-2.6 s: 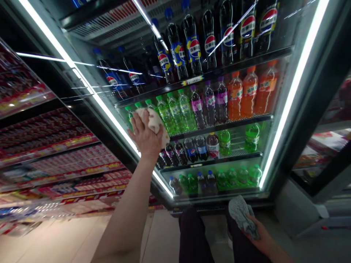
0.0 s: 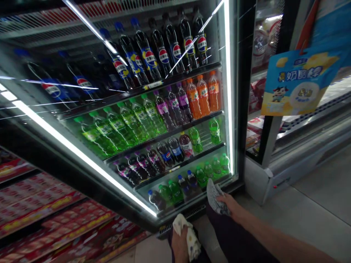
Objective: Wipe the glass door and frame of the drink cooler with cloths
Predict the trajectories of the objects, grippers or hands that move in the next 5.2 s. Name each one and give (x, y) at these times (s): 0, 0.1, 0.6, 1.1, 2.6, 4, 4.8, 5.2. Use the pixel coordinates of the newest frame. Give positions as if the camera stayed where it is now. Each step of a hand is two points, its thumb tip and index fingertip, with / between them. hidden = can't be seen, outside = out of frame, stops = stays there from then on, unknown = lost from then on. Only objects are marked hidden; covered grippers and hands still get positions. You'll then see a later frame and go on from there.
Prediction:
gray cloth: (216, 197) (215, 181) (191, 168) (193, 183) (192, 175) stops
right hand: (216, 197)/(213, 194) (215, 184)/(213, 178) (198, 175)/(193, 165) (201, 189)/(194, 179) (200, 181)/(195, 164) stops

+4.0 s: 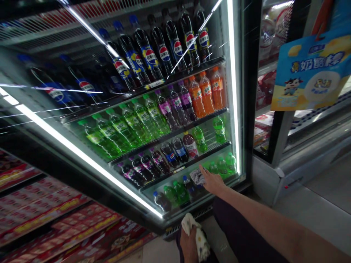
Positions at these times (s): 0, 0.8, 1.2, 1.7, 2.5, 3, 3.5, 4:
gray cloth: (197, 177) (197, 176) (198, 177) (197, 176) (197, 177) (198, 177) (197, 175) (197, 166)
right hand: (205, 183)/(200, 164) (206, 183)/(201, 165) (205, 183)/(201, 164) (205, 183)/(200, 164) (206, 183)/(200, 165) (206, 183)/(200, 164) (205, 182)/(200, 165) (205, 172)/(197, 165)

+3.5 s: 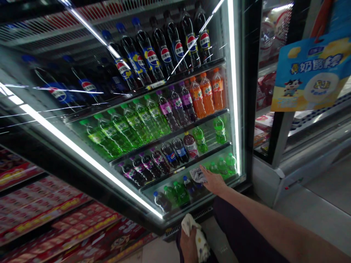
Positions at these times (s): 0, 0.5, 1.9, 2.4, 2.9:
gray cloth: (198, 175) (198, 166) (245, 133) (234, 160) (202, 191)
right hand: (206, 183)/(200, 165) (205, 172)/(197, 165) (239, 139)/(245, 134) (226, 160)/(229, 160) (202, 192)/(200, 190)

